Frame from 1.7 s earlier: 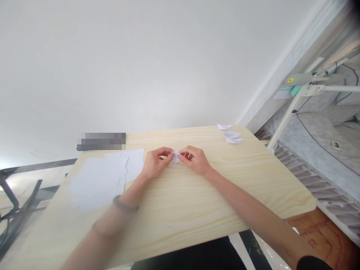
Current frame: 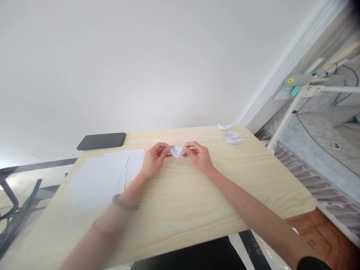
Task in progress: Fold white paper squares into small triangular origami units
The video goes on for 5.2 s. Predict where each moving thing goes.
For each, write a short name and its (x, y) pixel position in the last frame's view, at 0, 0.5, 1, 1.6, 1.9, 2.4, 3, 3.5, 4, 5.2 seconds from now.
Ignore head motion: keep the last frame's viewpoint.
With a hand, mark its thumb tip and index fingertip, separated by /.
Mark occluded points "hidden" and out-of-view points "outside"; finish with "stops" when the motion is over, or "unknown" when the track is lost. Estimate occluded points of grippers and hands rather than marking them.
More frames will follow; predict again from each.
left hand: (170, 149)/(171, 149) (174, 160)/(178, 155) (174, 157)/(176, 157) (172, 156)/(173, 156) (172, 158)/(175, 157) (175, 157)/(173, 156) (174, 155)/(172, 150) (174, 160)/(178, 157) stops
right hand: (186, 149)/(184, 148) (185, 151)/(183, 150) (185, 151)/(183, 149) (182, 158)/(177, 154) (181, 160)/(177, 158) (181, 157)/(178, 156) (182, 155)/(181, 153) (183, 154)/(182, 154) (181, 161)/(177, 158) (182, 158)/(178, 157)

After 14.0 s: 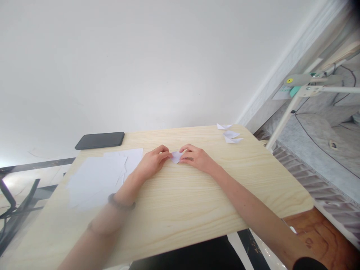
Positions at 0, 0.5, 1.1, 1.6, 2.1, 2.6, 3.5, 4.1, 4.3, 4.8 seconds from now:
left hand: (167, 158)/(173, 158) (170, 161)/(174, 155) (173, 163)/(175, 159) (173, 163)/(174, 158) (173, 162)/(175, 159) (172, 158)/(171, 156) (167, 155)/(171, 153) stops
right hand: (182, 162)/(181, 162) (184, 157)/(181, 156) (180, 164)/(175, 158) (179, 164)/(176, 158) (179, 161)/(178, 157) (183, 157)/(180, 158) (183, 155)/(179, 154) stops

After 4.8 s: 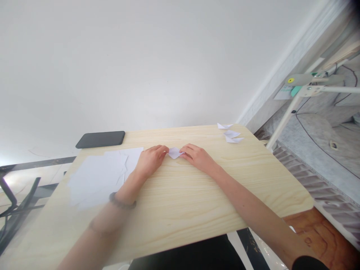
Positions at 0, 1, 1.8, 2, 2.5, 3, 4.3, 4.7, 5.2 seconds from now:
folded white origami unit: (175, 153) (175, 154) (175, 155) (176, 155) (175, 157) (175, 157) (174, 155) (176, 150) (203, 143)
left hand: (164, 154)/(168, 153) (171, 158)/(171, 154) (171, 157)/(171, 156) (174, 159)/(172, 156) (174, 160)/(175, 156) (174, 161)/(175, 156) (167, 153)/(168, 154) (168, 151)/(167, 151) (176, 160)/(177, 151)
right hand: (183, 156)/(180, 154) (183, 157)/(180, 155) (181, 159)/(179, 157) (180, 160)/(179, 157) (179, 161)/(176, 156) (178, 160)/(177, 156) (182, 152)/(181, 154) (186, 149)/(183, 149) (213, 140)/(211, 144)

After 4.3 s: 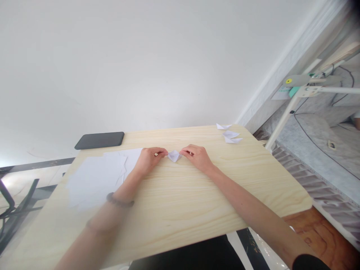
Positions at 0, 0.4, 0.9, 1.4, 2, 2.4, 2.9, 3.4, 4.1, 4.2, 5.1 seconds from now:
folded white origami unit: (174, 156) (175, 150) (203, 143) (236, 148) stops
white paper square: hidden hidden hidden hidden hidden hidden (105, 172) (105, 174) (109, 168) (116, 166) (169, 154)
left hand: (166, 153)/(168, 154) (168, 152)/(167, 151) (175, 161)/(176, 152) (179, 160)/(182, 154) (177, 161)/(180, 154) (135, 173)/(140, 153) (114, 175)/(118, 160) (116, 175)/(124, 157) (124, 158)/(124, 159) unknown
right hand: (182, 153)/(181, 155) (185, 149)/(183, 150) (213, 141)/(210, 144) (247, 147)/(246, 148) (205, 152)/(202, 151) (177, 155)/(173, 154) (176, 156)/(173, 153) (177, 156)/(173, 154) (177, 156)/(173, 154) (176, 156)/(173, 154) (181, 150)/(177, 152)

